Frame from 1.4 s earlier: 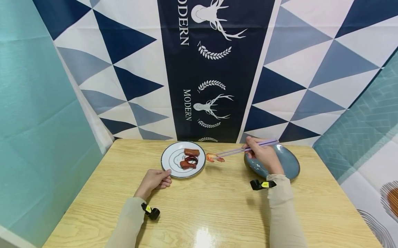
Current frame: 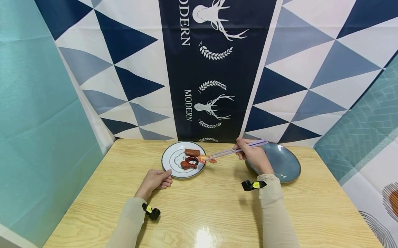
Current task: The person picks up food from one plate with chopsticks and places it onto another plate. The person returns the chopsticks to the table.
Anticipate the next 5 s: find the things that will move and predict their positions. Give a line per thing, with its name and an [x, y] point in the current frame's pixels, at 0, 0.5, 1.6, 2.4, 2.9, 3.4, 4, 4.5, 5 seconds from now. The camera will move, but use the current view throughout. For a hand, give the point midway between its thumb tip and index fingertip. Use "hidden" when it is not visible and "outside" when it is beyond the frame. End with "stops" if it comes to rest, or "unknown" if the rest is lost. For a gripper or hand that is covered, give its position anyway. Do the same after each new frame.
purple chopsticks: [236, 150] [232, 150] [223, 149] [214, 149] [207, 150] [202, 151] [199, 153] [200, 153] [205, 152]
orange shrimp: [205, 158] [202, 159] [194, 159] [188, 156] [182, 156] [179, 155] stops
right hand: [242, 144] [238, 144] [227, 144] [218, 145] [210, 147] [204, 148] [202, 151] [203, 152] [211, 149]

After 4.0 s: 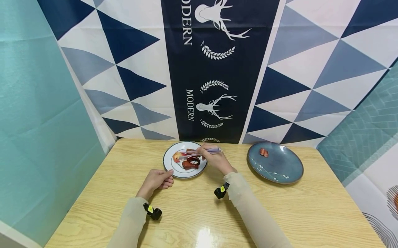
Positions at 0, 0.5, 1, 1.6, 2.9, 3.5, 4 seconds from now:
purple chopsticks: [201, 153] [202, 153] [207, 152] [230, 152] [273, 155] [290, 158] [300, 159]
right hand: [204, 152] [204, 152] [212, 149] [236, 146] [277, 150] [292, 154] [302, 155]

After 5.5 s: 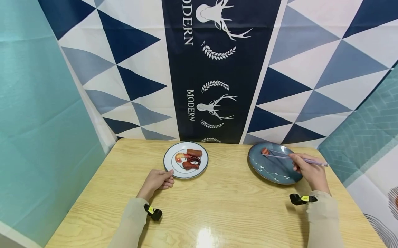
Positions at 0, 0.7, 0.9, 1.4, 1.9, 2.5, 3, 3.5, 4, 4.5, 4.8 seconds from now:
purple chopsticks: [295, 158] [294, 158] [294, 158] [297, 158] [297, 158] [292, 158] [289, 157] [285, 157] [281, 158] [275, 158] [271, 156]
small piece of pork belly: [266, 152] [266, 152] [266, 153] [264, 156] [260, 158] [253, 159] [249, 159] [245, 160] [241, 161] [237, 164] [234, 164]
right hand: [297, 156] [297, 153] [297, 153] [299, 154] [299, 154] [296, 153] [292, 153] [288, 153] [284, 153] [278, 154] [273, 152]

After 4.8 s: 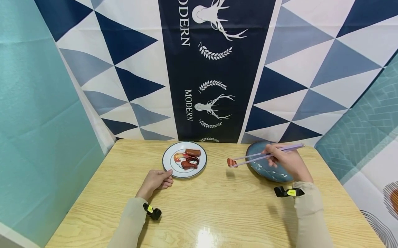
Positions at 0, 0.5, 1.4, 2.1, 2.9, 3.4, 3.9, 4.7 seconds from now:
purple chopsticks: [268, 154] [261, 153] [246, 156] [240, 156] [231, 155] [226, 154] [223, 154] [213, 154]
small piece of pork belly: [232, 163] [226, 163] [215, 168] [210, 168] [202, 167] [198, 166] [195, 165] [186, 163]
right hand: [270, 150] [264, 150] [250, 153] [243, 153] [234, 152] [229, 151] [225, 151] [215, 151]

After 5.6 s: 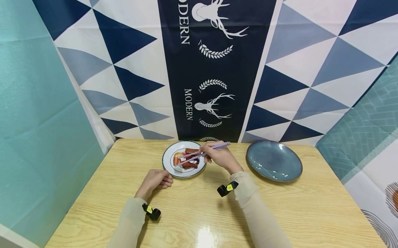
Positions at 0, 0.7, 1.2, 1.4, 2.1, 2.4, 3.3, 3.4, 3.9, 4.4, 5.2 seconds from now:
purple chopsticks: [204, 153] [197, 153] [197, 155] [196, 156] [197, 157] [197, 156] [210, 157] [214, 157] [228, 161] [236, 165] [247, 171]
right hand: [207, 150] [199, 151] [198, 153] [198, 153] [197, 155] [198, 155] [213, 151] [218, 152] [231, 157] [238, 163] [249, 169]

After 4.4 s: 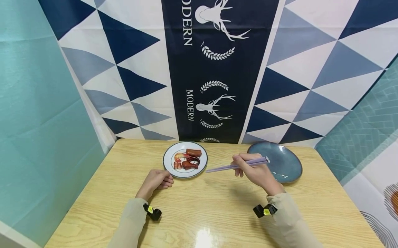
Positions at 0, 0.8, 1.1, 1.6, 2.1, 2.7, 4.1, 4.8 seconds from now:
purple chopsticks: [238, 165] [248, 171] [252, 175] [256, 177] [254, 179] [255, 181] stops
right hand: [239, 163] [250, 169] [254, 172] [257, 175] [255, 179] [256, 183] [256, 187] [255, 187]

